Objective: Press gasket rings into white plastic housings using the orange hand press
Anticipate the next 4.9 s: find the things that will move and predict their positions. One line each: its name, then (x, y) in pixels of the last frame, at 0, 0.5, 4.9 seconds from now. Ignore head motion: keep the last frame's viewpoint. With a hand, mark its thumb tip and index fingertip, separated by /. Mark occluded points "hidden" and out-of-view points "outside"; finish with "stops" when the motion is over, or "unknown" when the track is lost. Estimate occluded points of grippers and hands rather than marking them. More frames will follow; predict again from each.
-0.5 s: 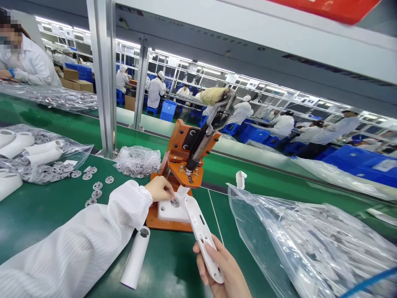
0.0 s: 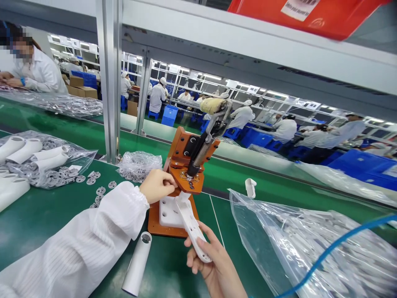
left hand: (171, 185)/(176, 189) (173, 141)/(175, 143) unknown
right hand: (196, 231)/(195, 220) (191, 250)/(189, 242) unknown

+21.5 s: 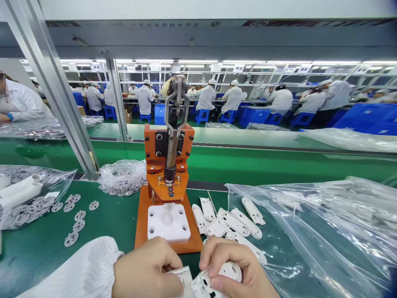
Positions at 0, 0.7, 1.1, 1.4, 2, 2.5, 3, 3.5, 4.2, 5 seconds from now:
curved white plastic shell: (181, 281) (179, 279) (178, 280) (175, 263) (180, 270) (107, 248) (88, 272) stops
flat white plastic cover: (217, 279) (215, 273) (214, 274) (205, 266) (209, 272) (127, 228) (119, 232) stops
curved white plastic shell: hidden hidden hidden hidden hidden (123, 293) (121, 297) (169, 275) (157, 288) outside
flat white plastic cover: hidden hidden hidden hidden hidden hidden (214, 229) (228, 253) (200, 288) outside
left hand: (176, 285)/(169, 287) (192, 284)/(174, 287) (190, 274)/(177, 287) (177, 263)/(177, 261) (178, 265)/(180, 268) (115, 235)/(117, 237) (127, 276)/(137, 256) (149, 280)/(144, 259) outside/(166, 267) outside
right hand: (212, 278)/(211, 280) (201, 260)/(203, 275) (200, 263)/(197, 258) (189, 268)/(182, 252) (195, 280)/(183, 254) (212, 217)/(219, 222) (210, 229)/(214, 219) (224, 244)/(212, 244) (189, 281)/(194, 291) (182, 297)/(180, 297)

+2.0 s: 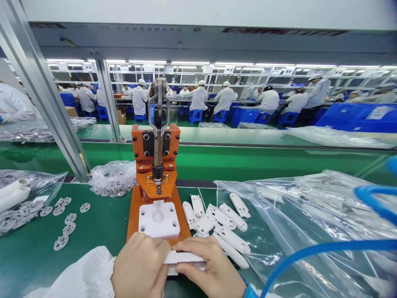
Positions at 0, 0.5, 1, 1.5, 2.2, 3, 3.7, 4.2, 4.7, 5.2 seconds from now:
curved white plastic shell: (165, 260) (96, 246) (76, 268) stops
flat white plastic cover: (191, 260) (118, 226) (109, 230) stops
curved white plastic shell: hidden (113, 289) (111, 293) (154, 265) (144, 279) outside outside outside (144, 296) outside
flat white plastic cover: hidden hidden (202, 223) (210, 243) (184, 276) (179, 291) (182, 287) (179, 290) (183, 288) outside
left hand: (166, 257)/(169, 260) (106, 234)/(108, 236) (117, 272)/(128, 253) (135, 270)/(129, 252) (152, 297)/(152, 259) outside (158, 292)/outside (150, 294)/(154, 289) (155, 287)/(163, 290) (146, 295)/outside
right hand: (179, 269)/(170, 247) (200, 212)/(207, 216) (199, 223)/(203, 214) (206, 234)/(196, 235) (173, 270)/(179, 279) (166, 285)/(166, 286) (166, 278)/(162, 273) (161, 287)/(161, 285) outside/(159, 269) outside/(158, 282)

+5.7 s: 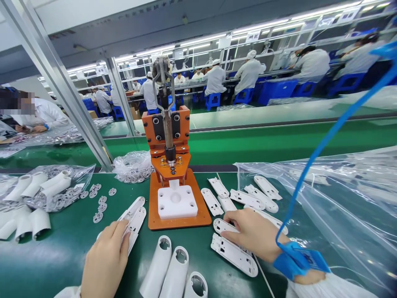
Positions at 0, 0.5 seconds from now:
curved white plastic shell: (124, 247) (115, 267)
flat white plastic cover: (228, 230) (211, 220)
left hand: (128, 233)/(129, 226) (159, 262)/(167, 233)
right hand: (225, 227)/(228, 229) (207, 221)/(212, 222)

